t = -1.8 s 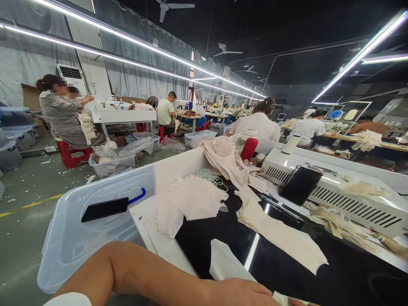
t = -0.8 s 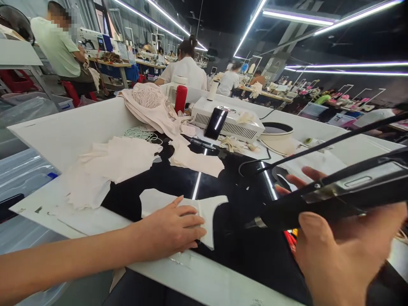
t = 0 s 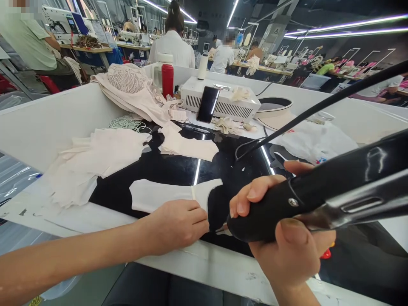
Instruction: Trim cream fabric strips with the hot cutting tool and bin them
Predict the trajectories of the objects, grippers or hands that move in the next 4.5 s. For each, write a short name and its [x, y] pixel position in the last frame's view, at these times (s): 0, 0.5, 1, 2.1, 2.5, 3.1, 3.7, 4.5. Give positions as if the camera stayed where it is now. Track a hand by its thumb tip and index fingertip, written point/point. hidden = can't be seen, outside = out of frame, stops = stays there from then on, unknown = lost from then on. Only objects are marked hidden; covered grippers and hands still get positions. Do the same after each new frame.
black hot cutting tool: [322, 194] [321, 197] [320, 198] [317, 199] [316, 200] [313, 204] [315, 204] [314, 200]
left hand: [204, 224]/[196, 231] [206, 233]/[204, 227] [207, 221]/[202, 226] [207, 219]/[203, 221] [203, 215]/[209, 224] [201, 220]/[208, 222] [202, 222]/[208, 222] [203, 225]/[209, 224]
right hand: [278, 215]/[292, 167] [279, 213]/[289, 176] [279, 212]/[290, 175] [271, 212]/[287, 177] [268, 211]/[286, 176] [272, 211]/[290, 175] [273, 215]/[290, 175] [276, 214]/[291, 175]

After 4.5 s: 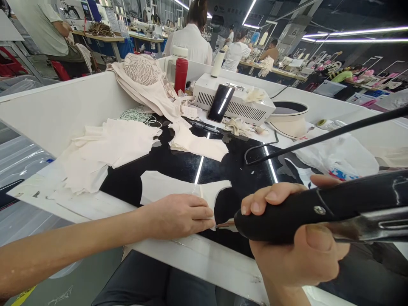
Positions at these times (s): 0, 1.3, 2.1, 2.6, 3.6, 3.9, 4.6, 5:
cream fabric piece: [184, 189] [185, 188] [185, 189] [185, 189] [186, 187] [183, 194] [170, 192] [168, 192]
black hot cutting tool: [333, 209] [334, 216] [336, 220] [336, 217] [334, 218] [368, 213] [396, 178] [391, 175]
left hand: [208, 223]/[214, 223] [208, 221]/[216, 223] [206, 222]/[214, 225] [211, 226]/[216, 227] [198, 211]/[217, 216] [192, 222]/[206, 231] [220, 219]/[229, 211] [219, 219]/[227, 210]
right hand: [306, 220]/[319, 181] [308, 222]/[322, 186] [318, 228]/[332, 188] [309, 225]/[327, 185] [304, 221]/[318, 187] [341, 213]/[348, 182] [319, 180]/[337, 163] [318, 177]/[338, 163]

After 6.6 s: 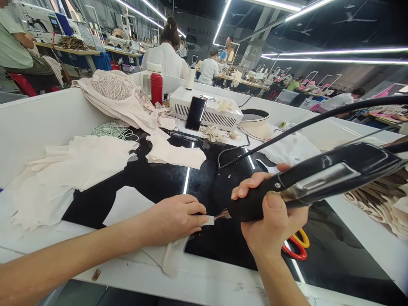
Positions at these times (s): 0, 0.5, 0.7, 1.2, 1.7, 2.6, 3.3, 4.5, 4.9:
black hot cutting tool: [314, 180] [311, 182] [309, 179] [290, 174] [302, 176] [309, 190] [312, 193] [308, 207] [308, 215]
left hand: [202, 227]/[206, 222] [192, 224]/[196, 227] [194, 225]/[199, 225] [196, 225]/[200, 225] [195, 225]/[200, 224] [195, 225]/[201, 223] [183, 220]/[197, 219] [166, 229]/[189, 223] [168, 228]/[188, 230]
right hand: [262, 186]/[279, 169] [265, 188]/[280, 171] [264, 184]/[280, 168] [247, 181]/[263, 165] [258, 183]/[274, 166] [264, 191]/[277, 172] [269, 196]/[283, 175] [259, 206]/[283, 185] [259, 209]/[283, 190]

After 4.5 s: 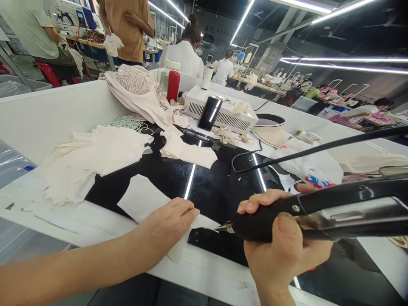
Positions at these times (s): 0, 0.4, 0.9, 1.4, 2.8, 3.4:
black hot cutting tool: [328, 211] [328, 218] [323, 225] [307, 206] [287, 181] [279, 175]
left hand: [173, 220]/[195, 217] [175, 220]/[194, 223] [193, 229]/[194, 228] [194, 259]/[201, 226] [195, 265]/[202, 232] [195, 266]/[201, 231]
right hand: [277, 205]/[301, 188] [276, 208]/[302, 193] [272, 214]/[300, 198] [268, 201]/[291, 184] [244, 183]/[261, 169] [237, 178]/[255, 164]

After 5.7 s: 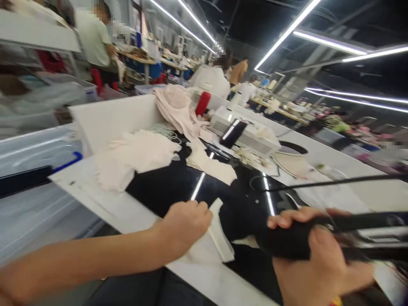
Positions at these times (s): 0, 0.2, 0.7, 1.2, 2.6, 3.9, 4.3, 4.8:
cream fabric piece: [205, 242] [206, 248] [209, 223] [217, 235] [209, 240] [209, 231] [209, 231] [210, 238]
black hot cutting tool: [338, 236] [383, 255] [391, 278] [376, 272] [352, 246] [338, 229] [326, 216] [326, 214]
left hand: [203, 221]/[200, 225] [196, 216]/[201, 228] [226, 263]/[226, 264] [218, 249]/[223, 252] [211, 268]/[225, 251] [207, 259]/[219, 241] [208, 261]/[220, 242] [212, 276]/[222, 242]
right hand: [312, 222]/[342, 214] [316, 231]/[337, 223] [337, 255]/[359, 247] [327, 251]/[344, 241] [308, 229]/[327, 221] [294, 213]/[314, 209] [282, 202]/[303, 200] [279, 202]/[301, 199]

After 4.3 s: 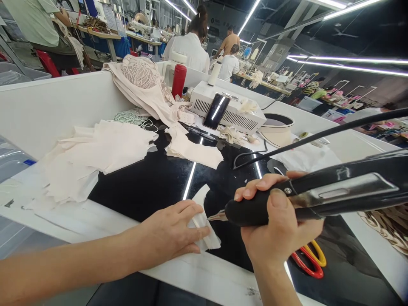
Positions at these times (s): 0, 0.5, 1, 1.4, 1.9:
cream fabric piece: [198, 221] [200, 228] [177, 241] stops
left hand: [200, 251]/[210, 231] [205, 265]/[212, 230] [190, 200]/[208, 206] [184, 197]/[200, 210] [174, 199]/[195, 212]

